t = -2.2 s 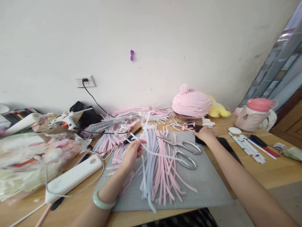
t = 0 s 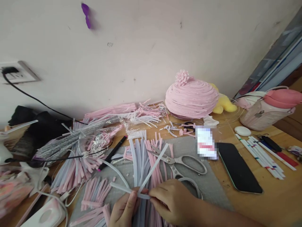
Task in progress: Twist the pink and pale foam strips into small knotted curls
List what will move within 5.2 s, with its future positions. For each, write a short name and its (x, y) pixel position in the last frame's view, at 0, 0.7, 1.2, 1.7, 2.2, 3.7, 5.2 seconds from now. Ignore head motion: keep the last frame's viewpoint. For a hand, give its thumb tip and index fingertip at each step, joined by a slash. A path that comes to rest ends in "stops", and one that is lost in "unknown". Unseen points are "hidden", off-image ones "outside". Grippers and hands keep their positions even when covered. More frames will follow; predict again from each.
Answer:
pale blue fuzzy strip pair: (138, 193) (139, 192) (143, 204) (150, 208) (149, 206) outside (152, 205)
right hand: (153, 201)/(151, 200) (150, 201)/(148, 199) (152, 209)/(151, 208) (156, 205)/(155, 203) (157, 199)/(155, 200) (159, 212)/(160, 207) (163, 201)/(164, 201)

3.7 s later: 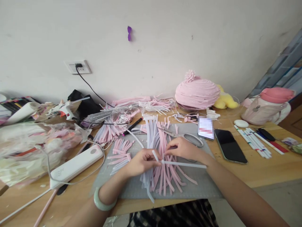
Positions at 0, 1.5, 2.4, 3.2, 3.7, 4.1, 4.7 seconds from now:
pale blue fuzzy strip pair: (162, 161) (160, 151) (156, 140) (157, 146) (156, 140) (161, 158) (156, 137)
left hand: (162, 163)/(160, 163) (158, 155)/(161, 155) (154, 143)/(157, 142) (155, 150)/(158, 149) (152, 144)/(156, 144) (160, 162)/(162, 166) (151, 141)/(154, 141)
right hand: (165, 153)/(165, 155) (168, 147)/(168, 151) (168, 143)/(168, 148) (170, 141)/(168, 145) (169, 144)/(167, 148) (169, 145)/(170, 148) (169, 140)/(165, 141)

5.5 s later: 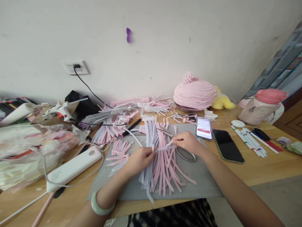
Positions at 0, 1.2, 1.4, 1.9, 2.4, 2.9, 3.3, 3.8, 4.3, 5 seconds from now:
pale blue fuzzy strip pair: (160, 149) (159, 151) (158, 142) (158, 138) (160, 139) (161, 139) (163, 141) (164, 144) (164, 145) (163, 148)
right hand: (172, 142)/(173, 147) (174, 145)/(171, 146) (172, 139)/(168, 139) (170, 137)/(167, 136) (173, 133)/(172, 136) (174, 133)/(173, 135) (174, 133)/(173, 136) (173, 135)/(172, 137) (172, 135)/(171, 138) (175, 133)/(180, 141)

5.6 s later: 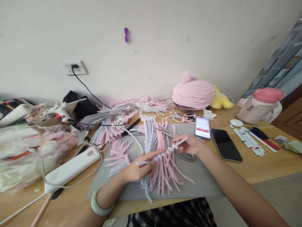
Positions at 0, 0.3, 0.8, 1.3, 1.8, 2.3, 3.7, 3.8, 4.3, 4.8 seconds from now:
pale blue fuzzy strip pair: (165, 153) (162, 144) (162, 142) (169, 131) (165, 144) (144, 144) (145, 139) stops
left hand: (157, 162)/(164, 149) (156, 154)/(161, 143) (154, 153)/(160, 143) (150, 147)/(152, 143) (144, 134)/(147, 133) (148, 138)/(146, 137) (154, 142)/(142, 136) (153, 142)/(142, 136) (151, 141)/(140, 136) (152, 141)/(146, 137)
right hand: (173, 142)/(175, 144) (172, 136)/(170, 140) (174, 132)/(175, 139) (186, 120)/(186, 123) (177, 130)/(181, 134) (156, 138)/(152, 136) (157, 141)/(158, 140) (157, 141)/(159, 141) (156, 142)/(155, 143) (160, 138)/(160, 140)

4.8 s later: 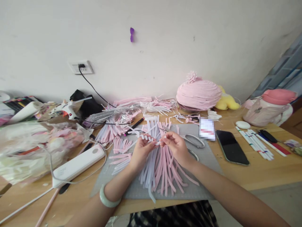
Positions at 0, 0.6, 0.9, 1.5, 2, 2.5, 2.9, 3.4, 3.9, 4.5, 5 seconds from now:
pale blue fuzzy strip pair: (151, 139) (162, 148) (163, 147) (160, 137) (157, 137) (157, 132) (154, 129) (160, 141) (156, 139) (149, 137) (150, 133)
left hand: (157, 141)/(150, 137) (162, 157)/(167, 156) (162, 154)/(166, 154) (157, 142)/(159, 144) (151, 137)/(152, 144) (148, 140)/(147, 147) (152, 139)/(156, 147) (152, 148)/(156, 150) (155, 144)/(156, 145) (144, 139)/(142, 139) (145, 135)/(145, 140)
right hand: (164, 138)/(164, 140) (168, 129)/(163, 130) (170, 128)/(166, 127) (176, 123)/(174, 125) (173, 127)/(171, 128) (190, 116)/(192, 117) (182, 120)/(182, 117) (190, 115)/(192, 119) (168, 133)/(167, 125) (167, 140)/(164, 142) (162, 140)/(159, 142)

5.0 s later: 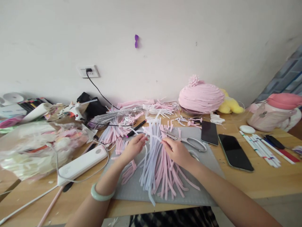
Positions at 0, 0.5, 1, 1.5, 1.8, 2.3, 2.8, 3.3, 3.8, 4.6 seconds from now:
pale blue fuzzy strip pair: (151, 136) (153, 142) (155, 145) (155, 144) (154, 143) (154, 142) (154, 143) (161, 161) (156, 148) (161, 163)
left hand: (146, 137)/(147, 142) (150, 137)/(152, 141) (155, 140)/(153, 144) (156, 141)/(153, 143) (154, 140)/(150, 142) (153, 140)/(150, 140) (152, 139)/(150, 141) (161, 162)/(157, 165) (155, 148)/(155, 150) (161, 163)/(160, 164)
right hand: (163, 143)/(160, 144) (159, 148)/(157, 152) (157, 147)/(156, 150) (159, 145)/(157, 150) (159, 146)/(157, 151) (160, 146)/(159, 151) (160, 146)/(160, 153) (164, 152)/(164, 157) (161, 154)/(156, 154) (164, 156)/(163, 159)

